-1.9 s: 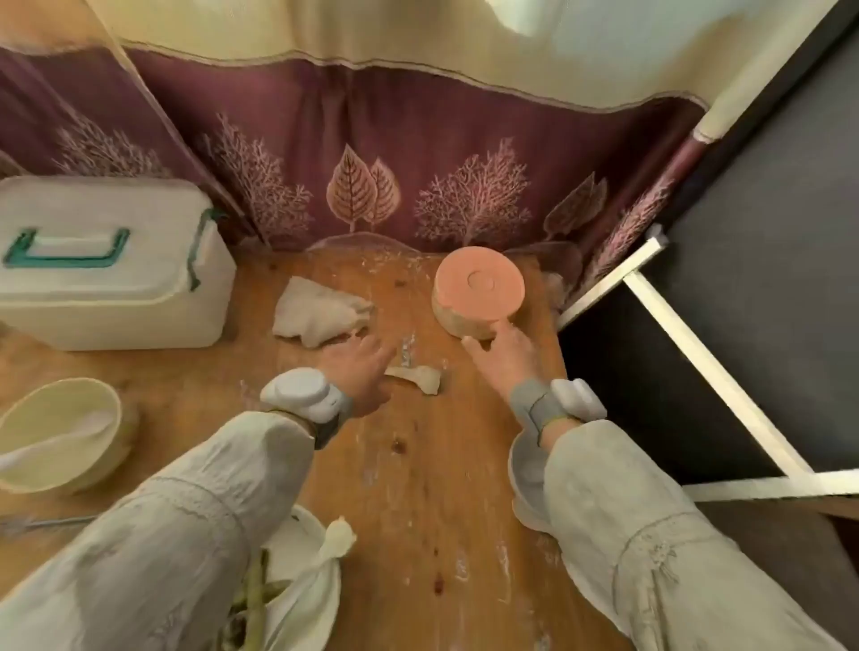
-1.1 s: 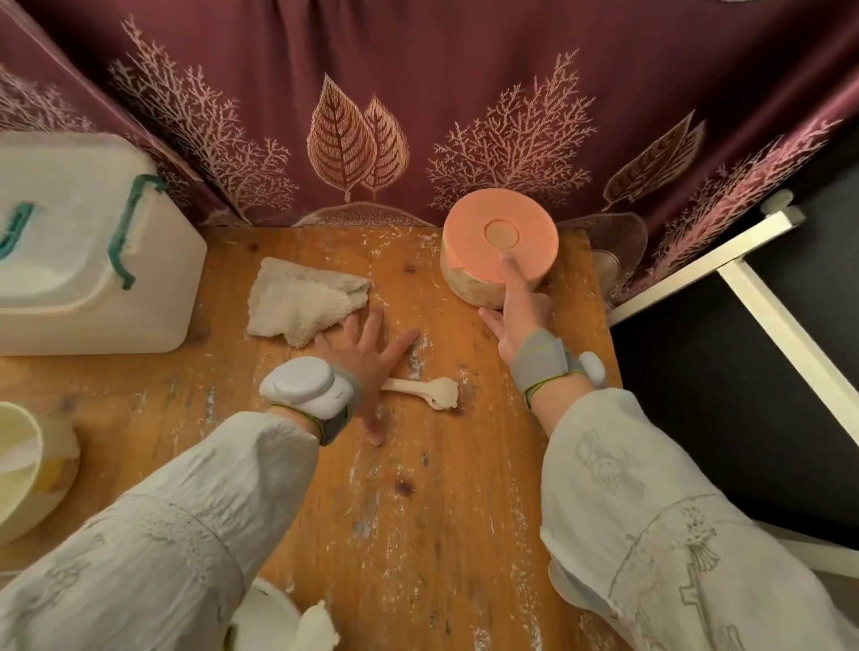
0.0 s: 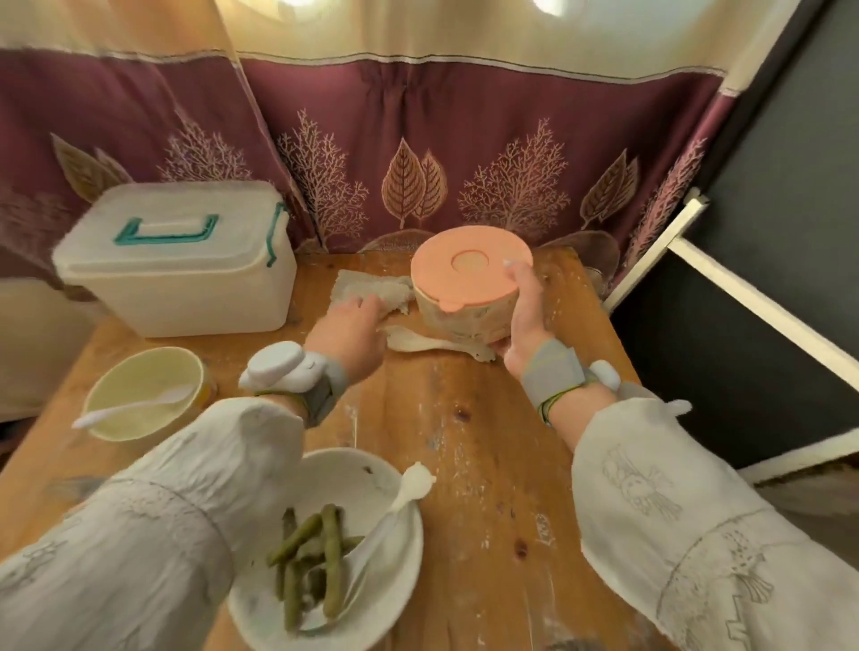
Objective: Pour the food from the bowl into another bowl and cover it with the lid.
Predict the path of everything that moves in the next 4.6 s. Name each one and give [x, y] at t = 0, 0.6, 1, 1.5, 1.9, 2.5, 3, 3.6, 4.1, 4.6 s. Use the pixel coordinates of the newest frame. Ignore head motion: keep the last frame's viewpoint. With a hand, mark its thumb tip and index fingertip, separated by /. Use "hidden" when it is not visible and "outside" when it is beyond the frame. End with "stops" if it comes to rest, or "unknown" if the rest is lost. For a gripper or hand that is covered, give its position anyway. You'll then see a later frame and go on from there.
cream patterned container bowl: [470, 298] [439, 550] outside outside outside outside outside outside outside outside
round pink lid: [471, 264] [443, 467] outside outside outside outside outside outside outside outside
left hand: [386, 329]/[385, 304] [387, 641]/[375, 501] outside outside outside outside outside outside outside outside
right hand: [500, 265]/[494, 279] [509, 497]/[488, 475] outside outside outside outside outside outside outside outside

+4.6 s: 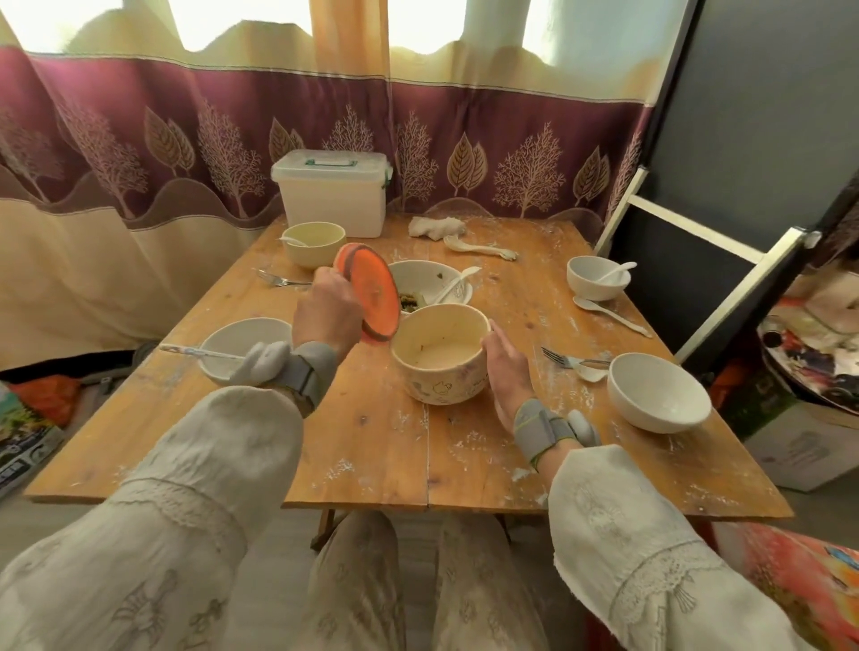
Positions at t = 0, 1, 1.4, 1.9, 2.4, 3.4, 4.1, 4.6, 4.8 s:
cream patterned container bowl: [442, 356] [472, 368] stops
round pink lid: [369, 291] [376, 338] [376, 350] stops
large white serving bowl: [427, 286] [427, 286] [427, 286] [421, 298] [429, 291] [466, 250] [471, 264] stops
green beans: [408, 302] [408, 302] [408, 302] [405, 311] [409, 300] [451, 266] [455, 278] stops
pair of white plastic spoons: [454, 285] [454, 285] [454, 285] [454, 285] [445, 271] [523, 259] [502, 289] [498, 240] [500, 234]
left hand: [337, 279]/[343, 288] [363, 315]/[350, 318] [369, 293]/[375, 296] [378, 291]/[381, 298] [388, 280]/[394, 270] [419, 241]/[428, 213] [426, 245]/[435, 210] stops
right hand: [477, 335]/[478, 319] [518, 321]/[522, 338] [477, 287]/[475, 301] [432, 281]/[450, 280] [442, 262]/[443, 265] [567, 221]/[526, 259] [510, 321]/[518, 322] [519, 265]/[524, 277] [534, 257]/[533, 266]

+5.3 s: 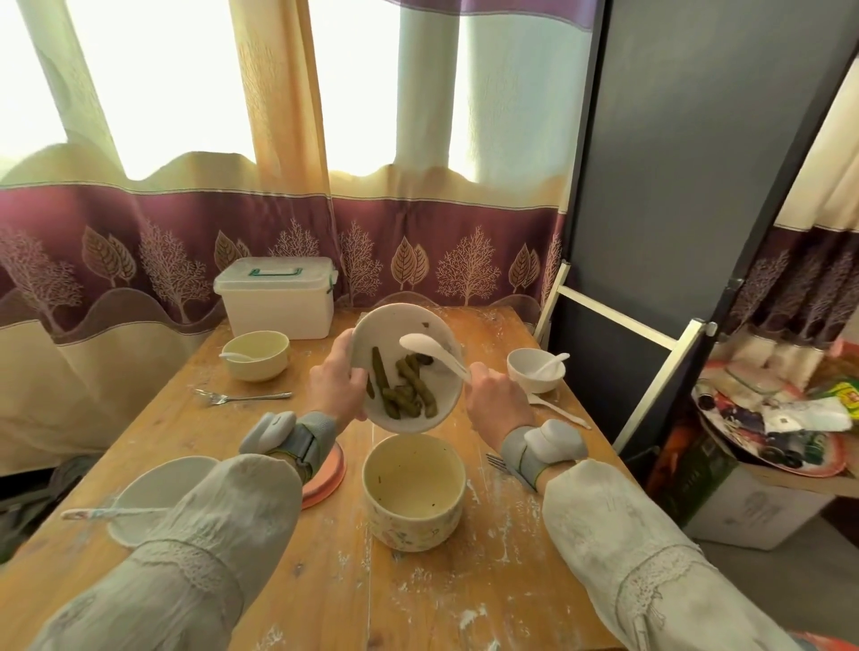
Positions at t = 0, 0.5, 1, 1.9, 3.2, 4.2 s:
round pink lid: [322, 475] [322, 475] [322, 475] [322, 475] [322, 475] [319, 500]
large white serving bowl: [407, 368] [418, 383] [418, 377] [401, 372] [370, 394] [367, 399]
green beans: [403, 384] [403, 413] [411, 486] stops
pair of white plastic spoons: [436, 354] [434, 397] [452, 387] [441, 426] [397, 401] [407, 404]
left hand: [357, 367]/[356, 323] [363, 382]/[366, 334] [366, 371]/[368, 324] [348, 371]/[345, 327] [326, 411]/[331, 390] [316, 448]/[308, 435]
right hand: [476, 373]/[474, 379] [472, 420]/[460, 419] [485, 405]/[472, 401] [483, 431]/[460, 415] [416, 392]/[426, 403] [439, 425]/[444, 442]

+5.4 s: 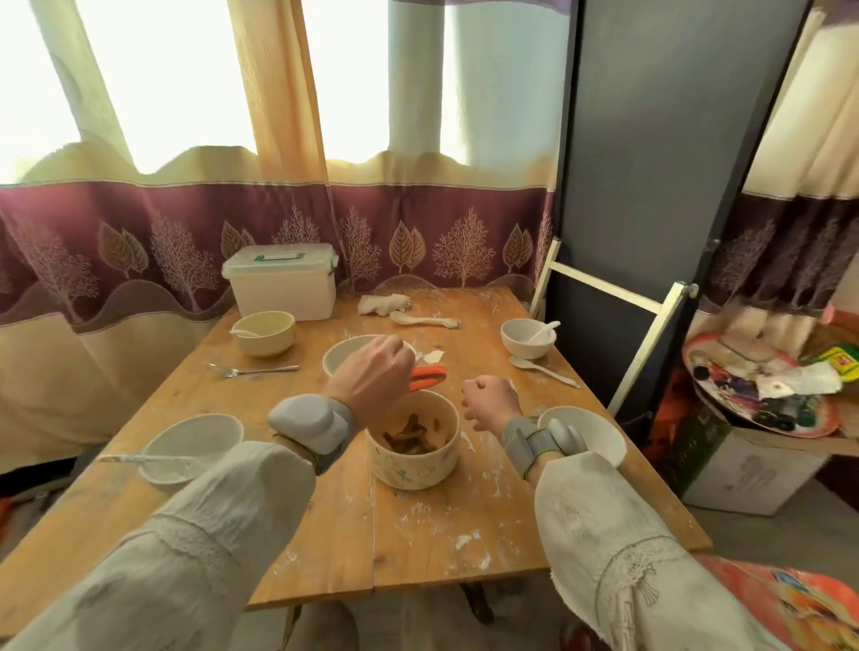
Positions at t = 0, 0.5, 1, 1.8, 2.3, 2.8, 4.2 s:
cream patterned container bowl: [413, 442] [413, 442] [413, 442] [413, 442] [413, 442] [413, 451] [468, 296]
round pink lid: [416, 376] [419, 418] [412, 418] [412, 424] [413, 425] [413, 423] [471, 276]
left hand: [414, 357]/[413, 353] [412, 399]/[414, 401] [382, 397]/[381, 391] [380, 383]/[376, 396] [389, 376]/[387, 391] [383, 383]/[385, 405] [402, 295]/[404, 305]
right hand: [466, 384]/[459, 401] [455, 394]/[448, 388] [427, 389]/[427, 377] [423, 390]/[426, 393] [423, 389]/[426, 390] [426, 388]/[445, 407] [474, 270]/[481, 283]

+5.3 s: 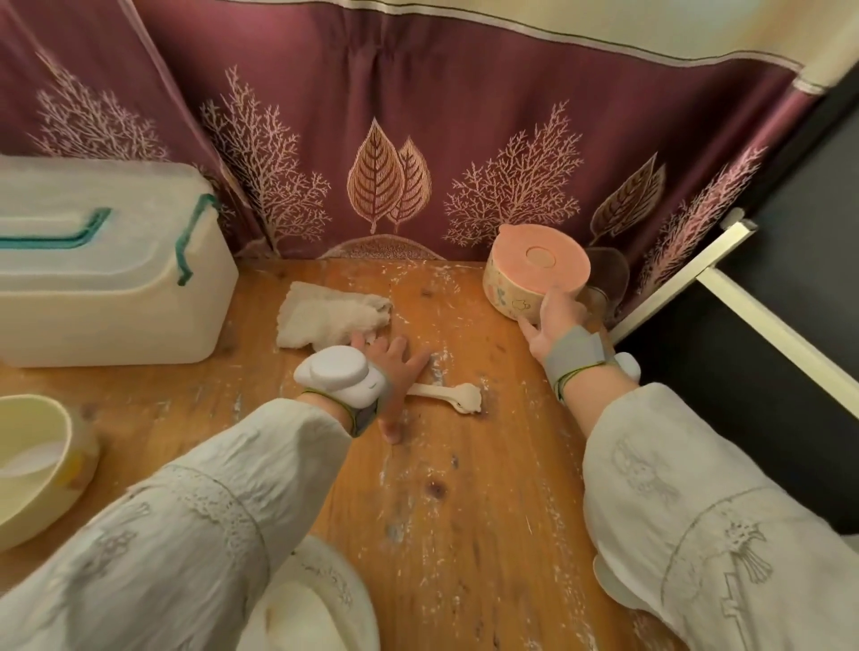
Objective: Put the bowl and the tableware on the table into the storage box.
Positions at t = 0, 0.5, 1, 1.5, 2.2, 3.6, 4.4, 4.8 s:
translucent white storage box: [107, 289] [107, 289] [109, 291] [77, 285] outside outside outside outside
translucent box lid with teal handle: [81, 224] [81, 224] [65, 230] [23, 255] outside outside outside outside
left hand: [397, 437]/[430, 343] [159, 226]/[188, 211] outside outside unknown
right hand: [549, 287]/[551, 299] [281, 249]/[276, 268] [137, 227]/[192, 242] [113, 270]/[125, 254] unknown

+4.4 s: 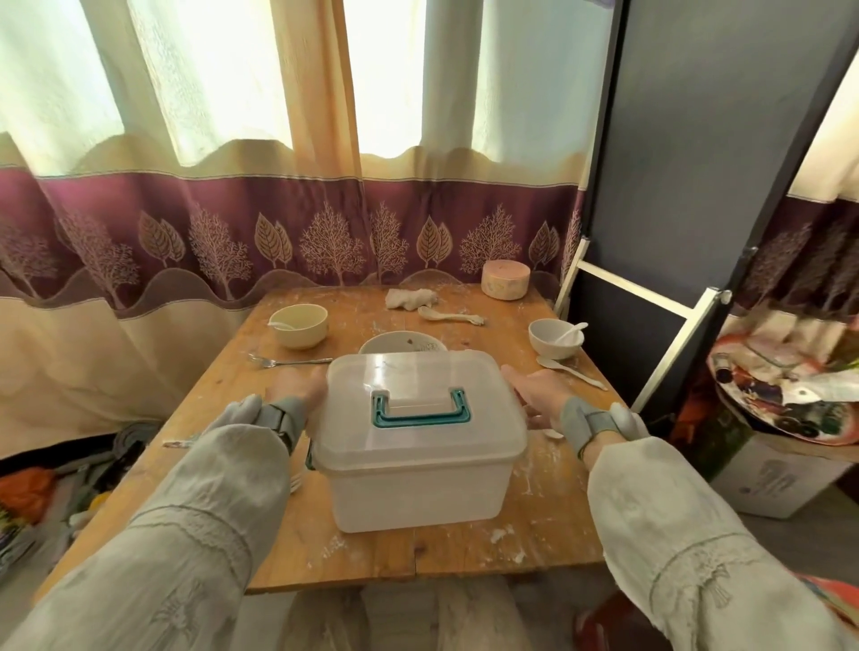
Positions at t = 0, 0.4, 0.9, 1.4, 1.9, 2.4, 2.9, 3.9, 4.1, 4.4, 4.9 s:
large white serving bowl: [403, 344] [403, 344] [403, 344] [403, 344] [403, 344] [403, 344] [403, 344] [401, 362] [399, 360] [398, 358] [370, 343]
pair of white plastic spoons: [436, 367] [436, 367] [436, 367] [436, 367] [436, 367] [436, 367] [436, 367] [423, 371] [416, 367] [418, 368] [417, 319]
translucent box lid with teal handle: [420, 407] [423, 406] [439, 350] [462, 268] [496, 298] [480, 306] [486, 311] [473, 313] stops
left hand: [327, 362]/[321, 387] [333, 368]/[315, 387] [363, 286]/[353, 309] [472, 239]/[465, 228] [496, 313]/[502, 305] [498, 324]/[506, 323] [462, 310]/[467, 313] [366, 365]/[377, 365] [362, 360]/[372, 360] [363, 357]/[370, 357] [334, 349]/[334, 347]
right hand: [504, 368]/[508, 396] [492, 363]/[513, 384] [519, 300]/[534, 335] [550, 310]/[541, 320] [549, 334]/[539, 341] [538, 342]/[529, 349] [517, 335]/[510, 344] [431, 372]/[444, 364] [431, 358]/[440, 362] [419, 363]/[436, 365] [428, 317]/[429, 331]

